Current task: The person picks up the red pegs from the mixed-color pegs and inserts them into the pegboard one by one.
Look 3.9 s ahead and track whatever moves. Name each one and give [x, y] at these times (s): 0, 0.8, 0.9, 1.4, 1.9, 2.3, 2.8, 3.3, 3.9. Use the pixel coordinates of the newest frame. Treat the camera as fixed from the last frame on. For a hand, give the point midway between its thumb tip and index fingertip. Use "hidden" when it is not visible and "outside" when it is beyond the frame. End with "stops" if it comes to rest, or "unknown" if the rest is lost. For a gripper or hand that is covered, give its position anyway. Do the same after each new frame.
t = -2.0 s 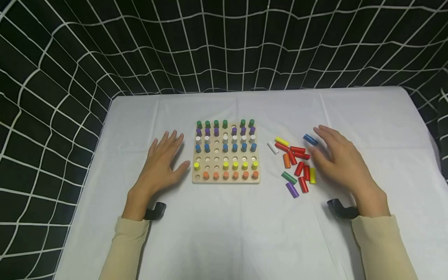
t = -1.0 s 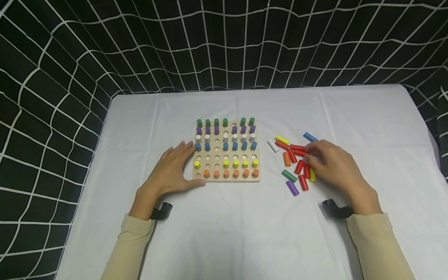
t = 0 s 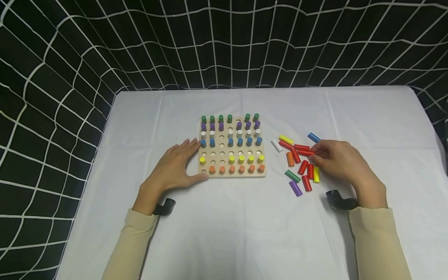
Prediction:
red peg: [306, 153] [310, 151] [309, 151] [294, 146] [273, 145] [259, 148] [244, 142] [228, 139] [218, 138]
right hand: [311, 155] [315, 151] [314, 150] [299, 146] [281, 145] [267, 146] [251, 142] [236, 139] [226, 138]

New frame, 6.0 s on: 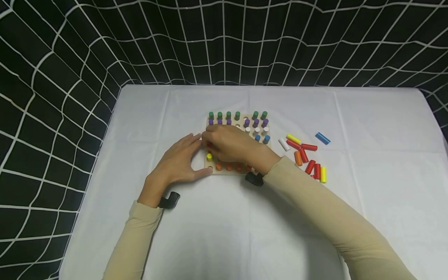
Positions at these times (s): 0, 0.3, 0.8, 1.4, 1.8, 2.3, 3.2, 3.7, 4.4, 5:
right hand: [218, 147] [217, 146] [219, 146] [242, 147] [272, 148] [297, 159] [316, 182] [316, 185] [324, 182] [315, 177]

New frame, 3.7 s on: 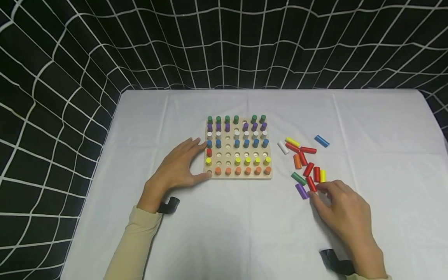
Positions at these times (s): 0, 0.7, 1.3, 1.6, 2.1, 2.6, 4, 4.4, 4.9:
red peg: [311, 184] [317, 185] [313, 181] [310, 180] [299, 168] [288, 158] [244, 146] [237, 145] [226, 146]
right hand: [316, 188] [323, 185] [314, 179] [310, 177] [300, 167] [292, 160] [248, 150] [243, 148] [234, 149]

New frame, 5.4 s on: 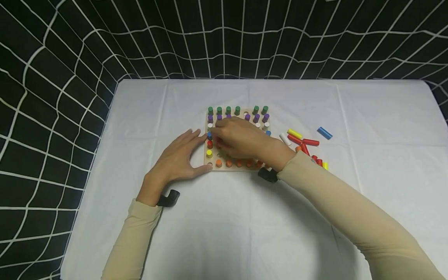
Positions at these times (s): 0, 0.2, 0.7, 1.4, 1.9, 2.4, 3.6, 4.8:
right hand: [227, 144] [227, 143] [227, 142] [226, 143] [226, 143] [239, 145] [287, 157] [319, 168]

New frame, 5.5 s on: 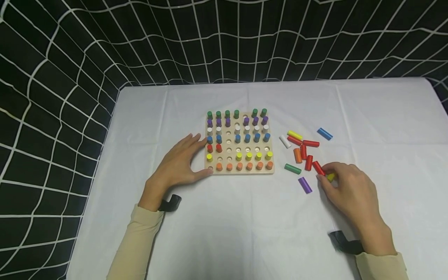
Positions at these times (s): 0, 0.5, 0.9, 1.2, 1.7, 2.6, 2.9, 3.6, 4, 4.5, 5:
red peg: [318, 169] [320, 168] [320, 166] [318, 166] [316, 164] [308, 153] [300, 147] [275, 141] [263, 138] [244, 138] [237, 142]
right hand: [323, 171] [327, 172] [327, 169] [325, 167] [320, 163] [310, 155] [300, 149] [281, 141] [268, 139] [249, 141] [243, 144]

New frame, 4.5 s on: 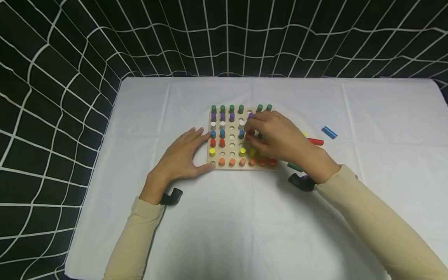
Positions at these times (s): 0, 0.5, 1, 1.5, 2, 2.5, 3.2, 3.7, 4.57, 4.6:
red peg: [249, 135] [242, 138] [236, 140] [232, 142] stops
right hand: [254, 137] [248, 140] [243, 142] [239, 143] [239, 143] [242, 141] [267, 143] [287, 144] [311, 158] [311, 158]

